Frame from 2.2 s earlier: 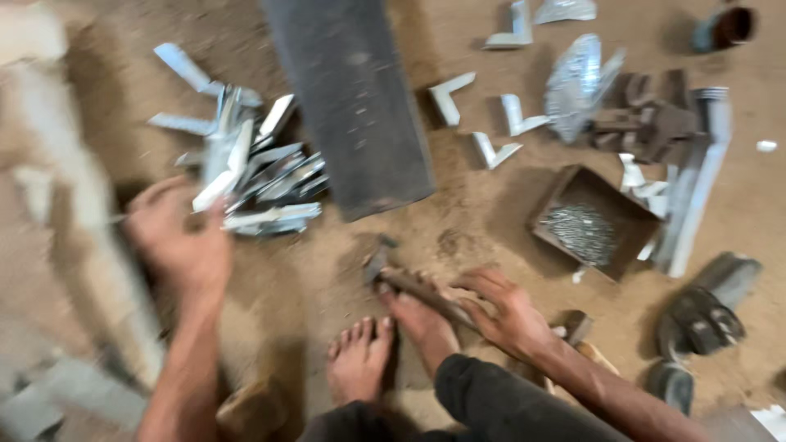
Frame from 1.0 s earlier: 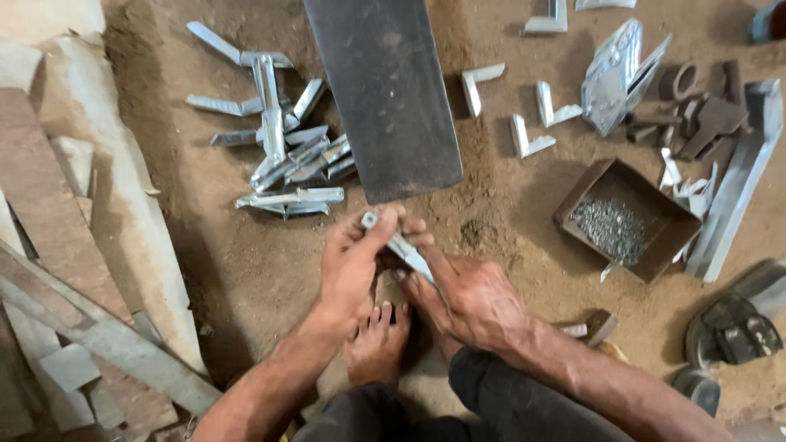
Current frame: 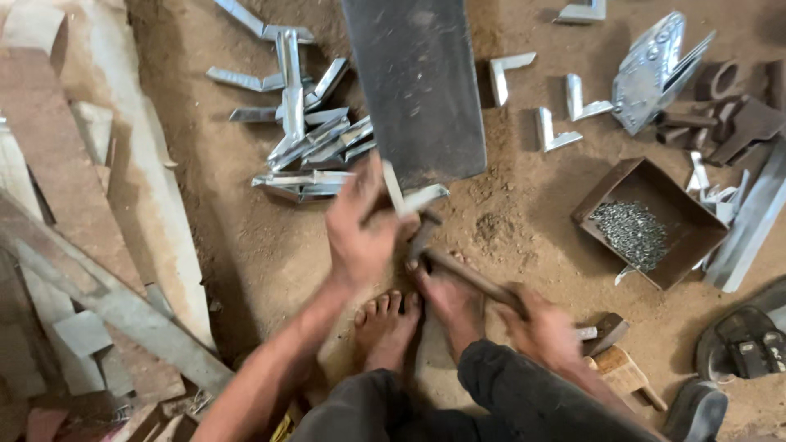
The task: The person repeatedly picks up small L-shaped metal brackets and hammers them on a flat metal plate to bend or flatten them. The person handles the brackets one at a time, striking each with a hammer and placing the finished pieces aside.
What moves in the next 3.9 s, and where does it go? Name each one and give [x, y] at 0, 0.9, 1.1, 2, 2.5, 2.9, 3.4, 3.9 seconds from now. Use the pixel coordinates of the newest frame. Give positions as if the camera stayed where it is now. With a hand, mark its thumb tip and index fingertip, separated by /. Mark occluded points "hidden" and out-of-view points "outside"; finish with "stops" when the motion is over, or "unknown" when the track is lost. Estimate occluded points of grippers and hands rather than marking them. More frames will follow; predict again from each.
wooden-handled hammer: [467, 273] [454, 225] [453, 204] [555, 206] [535, 187] [547, 170] [488, 142] [509, 168]
L-shaped metal bracket: [404, 200] [384, 171] [387, 172] [422, 96] [429, 187] [414, 128] stops
left hand: [414, 198]/[379, 146] [404, 206]/[369, 134] [408, 211]/[375, 137] [440, 168]/[405, 36] [445, 228]/[422, 154] [418, 219]/[397, 78] [431, 196]/[401, 61] [419, 196]/[414, 75]
right hand: [501, 311]/[503, 293] [498, 279]/[497, 243] [503, 273]/[501, 241] [563, 281]/[590, 237] [594, 283]/[599, 224] [586, 261]/[602, 202] [533, 217]/[539, 169] [552, 220]/[554, 199]

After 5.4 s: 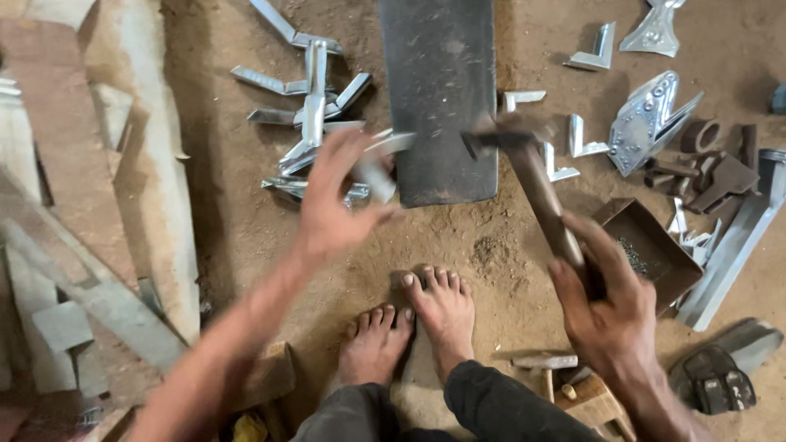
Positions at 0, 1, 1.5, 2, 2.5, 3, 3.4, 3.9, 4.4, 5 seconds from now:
wooden-handled hammer: [540, 196] [460, 233] [499, 238] [473, 256] [466, 278] [483, 244] [447, 298] [441, 238] [441, 238] hidden
L-shaped metal bracket: [381, 157] [391, 189] [401, 202] [398, 204] [399, 197] [398, 187] [548, 105] stops
L-shaped metal bracket: [314, 93] [314, 93] [314, 93] [314, 93] [314, 93] [314, 93] [316, 78] [382, 235] [417, 229] [440, 281]
left hand: [420, 221]/[390, 131] [421, 207]/[399, 146] [419, 222]/[411, 181] [414, 207]/[404, 153] [419, 240]/[412, 156] [411, 211]/[392, 149] [366, 104]/[340, 45] [404, 261]/[379, 179] [416, 200]/[430, 197] [443, 314]/[452, 243]
right hand: [553, 262]/[570, 213] [502, 284]/[494, 252] [529, 303]/[537, 266] [520, 314]/[522, 282] [509, 317]/[506, 284] [519, 302]/[524, 272] [478, 339]/[473, 317] [436, 265]/[447, 204] [432, 281]/[453, 256] [449, 302]/[443, 319]

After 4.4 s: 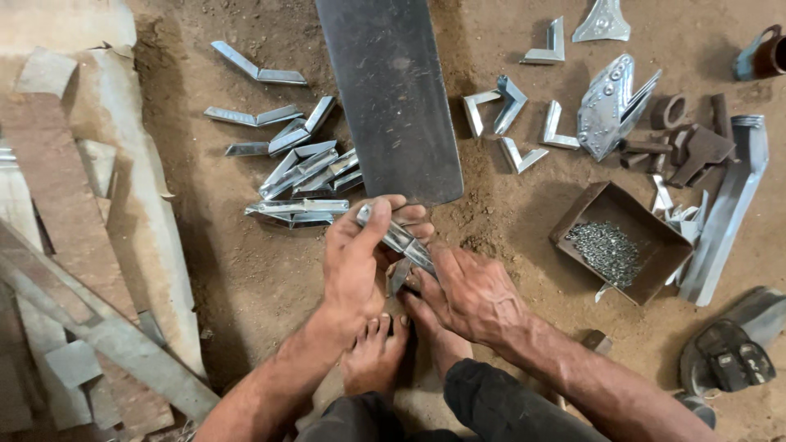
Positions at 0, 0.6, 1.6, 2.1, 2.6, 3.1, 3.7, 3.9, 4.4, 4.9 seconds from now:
wooden-handled hammer: [400, 276] hidden [440, 232] [432, 237] [434, 235] [533, 220] [504, 210] [503, 200] [473, 178] [478, 208]
L-shaped metal bracket: [397, 238] [429, 287] [377, 193] [373, 181] [375, 179] [393, 131] [405, 209] [409, 205] [400, 163] [391, 164]
left hand: [386, 211]/[402, 206] [432, 317]/[431, 248] [388, 214]/[361, 160] [384, 215]/[355, 150] [371, 213]/[361, 153] [411, 162]/[393, 106] [418, 243]/[411, 194] [423, 239]/[412, 182] [397, 216]/[381, 105] [387, 222]/[368, 82]
right hand: [417, 286]/[435, 261] [439, 306]/[437, 323] [479, 289]/[475, 249] [478, 291]/[472, 260] [481, 290]/[474, 258] [531, 283]/[557, 238] [557, 295]/[556, 234] [555, 284]/[555, 224] [510, 242]/[513, 197] [498, 254]/[501, 220]

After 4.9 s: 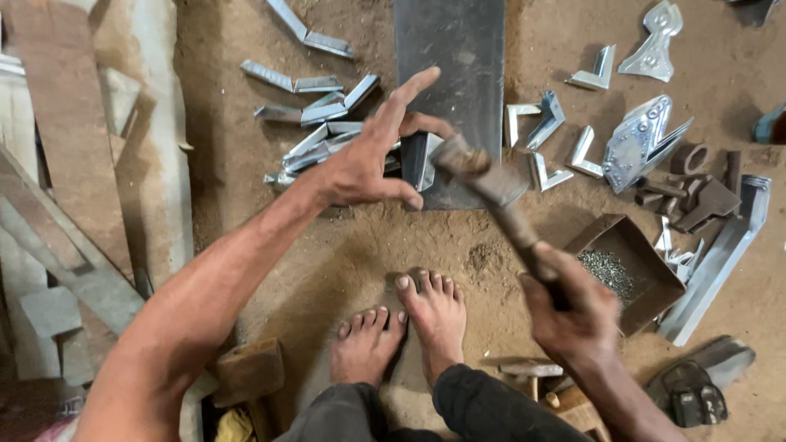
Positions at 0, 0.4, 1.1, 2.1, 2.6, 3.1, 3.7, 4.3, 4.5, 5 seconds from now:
wooden-handled hammer: [510, 219] [513, 212] [493, 222] [557, 199] [446, 237] [512, 237] [446, 244] [436, 304] [455, 287] [455, 287]
L-shaped metal bracket: [429, 157] [428, 155] [433, 151] [369, 175] [405, 195] [388, 224] [403, 191] [649, 87] stops
L-shaped metal bracket: [292, 83] [292, 83] [292, 83] [292, 83] [292, 83] [292, 83] [292, 83] [293, 83] [266, 103] [418, 229]
left hand: [421, 217]/[428, 69] [432, 194]/[443, 85] [432, 214]/[432, 82] [409, 215]/[385, 159] [418, 215]/[393, 159] [401, 233]/[393, 189] [428, 216]/[412, 144] [291, 94]/[270, 48] [280, 124]/[272, 114] [424, 200]/[430, 196]
right hand: [518, 267]/[531, 234] [538, 256]/[543, 232] [517, 250]/[521, 231] [563, 263]/[579, 220] [498, 297]/[487, 258] [532, 302]/[542, 263] [495, 291]/[483, 257] [477, 342]/[474, 320] [475, 290]/[489, 243] [438, 266]/[454, 250]

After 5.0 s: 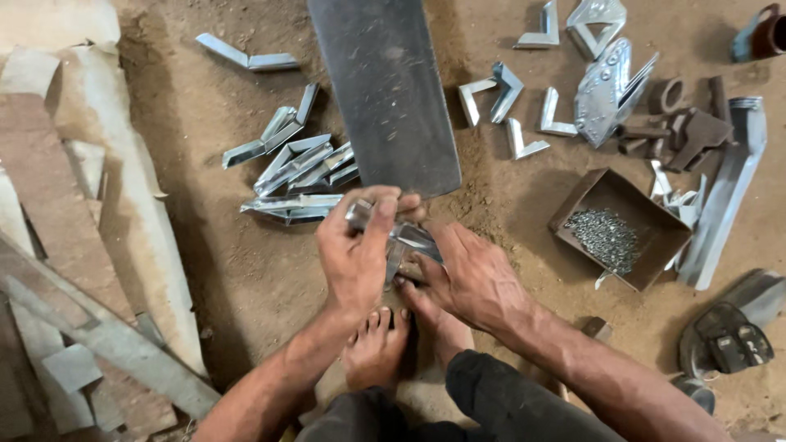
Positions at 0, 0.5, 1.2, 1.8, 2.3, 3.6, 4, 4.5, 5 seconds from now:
wooden-handled hammer: [399, 264] [437, 280] [476, 296] [435, 224] [528, 219] [450, 145] [463, 186] [513, 190] [473, 172]
L-shaped metal bracket: [391, 228] [424, 255] [377, 198] [359, 180] [374, 121] [377, 144] [368, 147] [370, 143] [374, 141]
left hand: [385, 200]/[393, 194] [426, 302]/[420, 215] [381, 209]/[355, 153] [389, 218]/[355, 155] [399, 157]/[373, 88] [398, 199]/[370, 70] [390, 208]/[373, 66] [419, 130]/[391, 76] [400, 202]/[357, 77]
right hand: [421, 261]/[435, 241] [433, 271]/[420, 271] [519, 332]/[515, 313] [488, 281]/[485, 248] [531, 272]/[562, 227] [491, 208]/[489, 169] [492, 227]/[496, 204] [529, 230]/[543, 208] [503, 200]/[504, 185]

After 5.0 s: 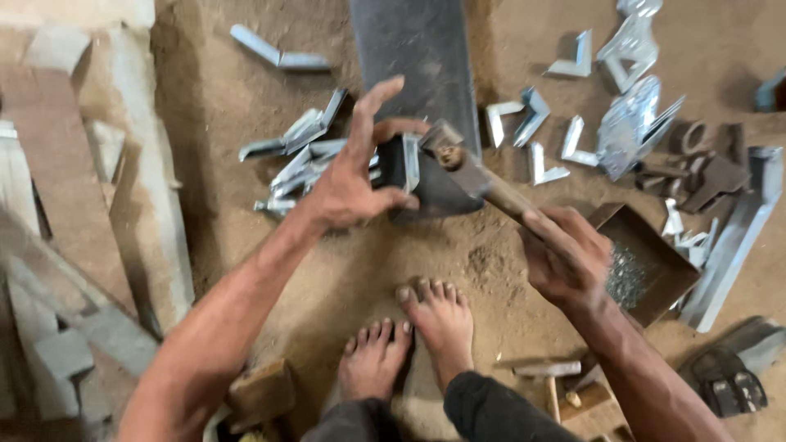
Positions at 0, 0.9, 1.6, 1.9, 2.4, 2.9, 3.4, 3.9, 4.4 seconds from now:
wooden-handled hammer: [497, 194] [470, 168] [444, 245] [463, 231] [441, 282] [503, 277] [452, 311] [452, 311] [463, 294]
L-shaped metal bracket: [411, 157] [410, 161] [394, 212] [384, 209] [394, 214] [337, 206] [646, 99] stops
L-shaped metal bracket: [303, 129] [303, 129] [303, 129] [303, 129] [303, 129] [303, 129] [260, 129] [405, 242] [428, 260]
left hand: [421, 217]/[394, 88] [415, 216]/[403, 97] [411, 229]/[381, 173] [404, 218]/[382, 171] [417, 225]/[384, 156] [357, 196]/[335, 159] [256, 146]/[245, 145] [414, 224]/[425, 207] [446, 307]/[437, 222]
right hand: [522, 225]/[527, 211] [519, 239]/[517, 193] [506, 303]/[491, 274] [507, 288]/[504, 260] [500, 316]/[486, 289] [531, 313]/[540, 292] [486, 310]/[480, 287] [423, 271]/[436, 241] [432, 289]/[433, 283]

